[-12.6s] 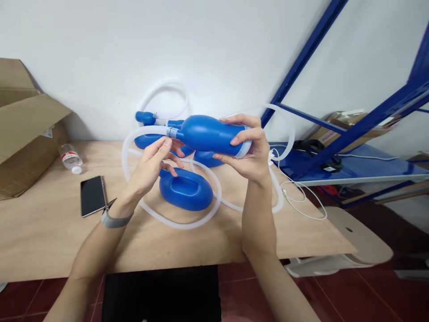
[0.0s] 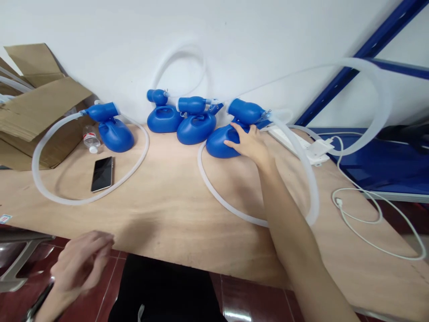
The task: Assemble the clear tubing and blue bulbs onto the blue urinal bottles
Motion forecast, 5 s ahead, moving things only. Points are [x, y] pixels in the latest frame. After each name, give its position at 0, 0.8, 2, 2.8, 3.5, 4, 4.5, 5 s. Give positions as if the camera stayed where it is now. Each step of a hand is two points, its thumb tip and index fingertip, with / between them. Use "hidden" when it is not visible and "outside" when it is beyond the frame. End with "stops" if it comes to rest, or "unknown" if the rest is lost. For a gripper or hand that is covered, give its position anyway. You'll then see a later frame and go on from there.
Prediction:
blue bulb with hook: [246, 111] [175, 138] [181, 137] [197, 138] [199, 147] [196, 136] [189, 132] [160, 119]
blue urinal bottle: [226, 141] [174, 174] [229, 176] stops
clear corrugated tube: [255, 220] [205, 274] [202, 227] [202, 227] [202, 227] [202, 227] [202, 227] [193, 218]
white cap with ring: [231, 106] [161, 132] [173, 132] [185, 135] [174, 152] [168, 161] [162, 160] [162, 160]
right hand: [224, 141]/[232, 124] [180, 177]/[174, 156] [176, 150]/[177, 126] [193, 150]/[189, 123] [202, 154]/[186, 133] [195, 150]/[189, 118] [182, 149]/[184, 118] [189, 130]/[196, 128]

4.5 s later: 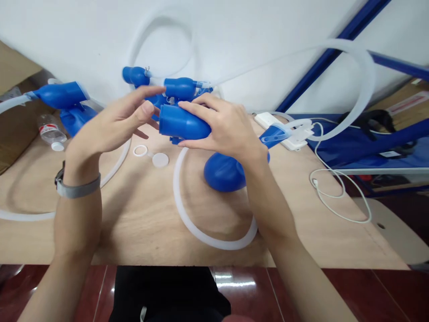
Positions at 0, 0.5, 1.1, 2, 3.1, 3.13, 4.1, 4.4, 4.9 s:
blue bulb with hook: [184, 123] [146, 106] [144, 108] [147, 108] [145, 112] [144, 111] [149, 112] [150, 113] [150, 108]
clear corrugated tube: [221, 244] [202, 229] [202, 232] [226, 265] [218, 263] [218, 264] [222, 269] [224, 273] [219, 264]
left hand: [161, 112]/[167, 100] [146, 112]/[140, 87] [139, 105]/[135, 87] [140, 83]/[132, 106] [132, 89]/[127, 99] [132, 89]/[126, 100] unknown
right hand: [177, 143]/[177, 105] [186, 120]/[192, 117] [190, 115]/[190, 120] [192, 116]/[192, 123] [188, 109]/[190, 123] [188, 110]/[189, 123] [192, 123]/[197, 135] [189, 121]/[193, 132] [192, 108]/[204, 126]

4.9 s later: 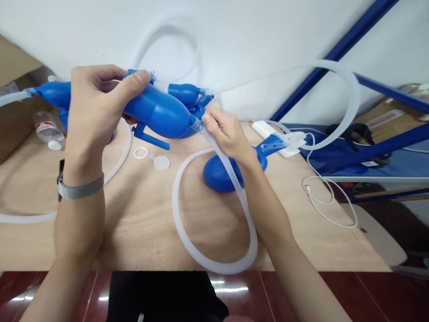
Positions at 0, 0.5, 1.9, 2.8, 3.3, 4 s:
blue bulb with hook: [161, 111] [159, 110] [173, 107] [170, 101] [149, 129] [156, 138]
blue urinal bottle: [227, 172] [227, 172] [227, 172] [227, 172] [227, 172] [193, 168]
clear corrugated tube: [225, 267] [226, 269] [234, 266] [279, 261] [216, 282] [216, 282]
left hand: [149, 79]/[137, 98] [152, 78]/[141, 97] [159, 77]/[151, 91] [161, 91]/[143, 76] [143, 110]/[140, 122] [190, 142]/[184, 138]
right hand: [201, 113]/[210, 131] [197, 125]/[198, 133] [193, 116]/[202, 106] [219, 113]/[240, 118] [258, 135]/[262, 127] [203, 135]/[209, 138]

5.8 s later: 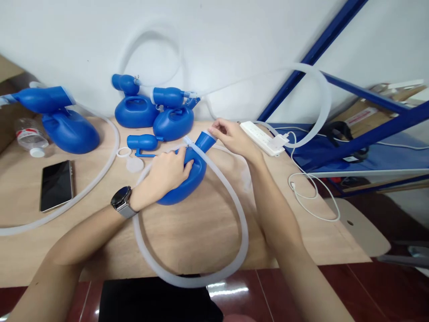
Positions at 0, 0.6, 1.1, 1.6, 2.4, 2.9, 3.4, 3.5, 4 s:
blue bulb with hook: [143, 142] [143, 142] [143, 142] [143, 142] [143, 142] [143, 142] [143, 142] [143, 142] [156, 148]
blue urinal bottle: [183, 176] [186, 179] [186, 179] [187, 179] [188, 181] [180, 180] [176, 182] stops
left hand: [190, 160]/[180, 154] [192, 165]/[185, 157] [193, 165]/[186, 157] [192, 165]/[186, 157] [194, 169]/[189, 158] [136, 153]/[132, 143] [134, 138]/[126, 138] [133, 126]/[127, 131] [150, 145]/[144, 137]
right hand: [205, 129]/[212, 136] [214, 123]/[202, 124] [213, 124]/[203, 132] [212, 123]/[203, 131] [227, 119]/[227, 130] [217, 135]/[219, 143] [189, 151]/[189, 154] stops

